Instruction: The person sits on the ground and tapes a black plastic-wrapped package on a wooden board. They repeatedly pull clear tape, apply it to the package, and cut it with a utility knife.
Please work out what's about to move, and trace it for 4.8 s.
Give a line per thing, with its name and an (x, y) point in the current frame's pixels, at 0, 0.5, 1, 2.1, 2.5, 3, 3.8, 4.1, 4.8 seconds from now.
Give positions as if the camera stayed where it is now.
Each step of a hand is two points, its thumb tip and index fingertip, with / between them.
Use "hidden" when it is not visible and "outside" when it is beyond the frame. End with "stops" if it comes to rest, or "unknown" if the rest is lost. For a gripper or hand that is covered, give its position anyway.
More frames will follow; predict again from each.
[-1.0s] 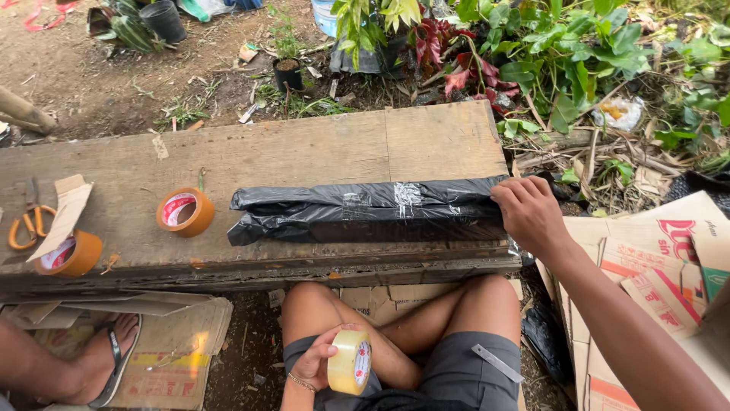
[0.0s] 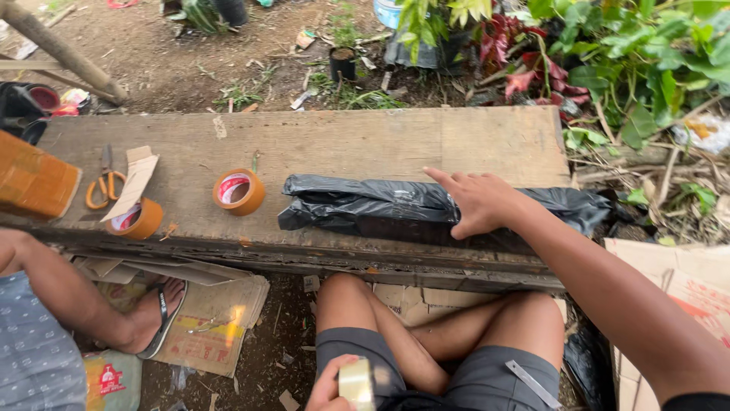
long black plastic-wrapped package: (439, 211) (454, 187) (451, 207) (447, 208) (446, 209) (443, 210) (438, 204) (436, 204) (447, 204)
roll of clear yellowish tape: (357, 385) (282, 278) (248, 218) (262, 215) stops
left hand: (348, 401)/(357, 356) (297, 290)/(274, 258) (279, 232)/(272, 194) (444, 239)/(431, 173) (429, 239)/(426, 192) (425, 243)/(411, 205) (428, 236)/(425, 172) (417, 236)/(422, 173) (400, 241)/(396, 175)
right hand: (459, 235)/(432, 165) (467, 217)/(448, 150) (489, 236)/(463, 225) (602, 170)/(616, 179) (617, 173)/(626, 177) (619, 170)/(639, 177) (516, 235)/(520, 172) (552, 237)/(549, 171) (581, 237)/(590, 167)

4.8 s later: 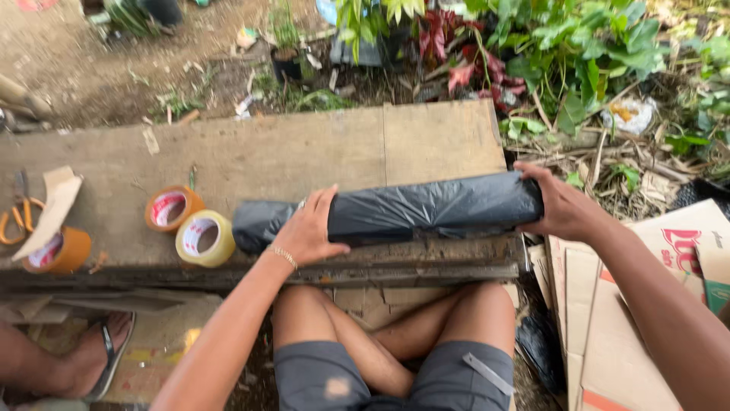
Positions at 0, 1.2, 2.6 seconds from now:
long black plastic-wrapped package: (390, 212) (384, 196) (389, 197)
left hand: (346, 254)/(335, 188) (286, 205)/(287, 156) (456, 196)/(452, 160)
right hand: (519, 232)/(521, 164) (558, 188)/(549, 179) (524, 204)/(545, 176)

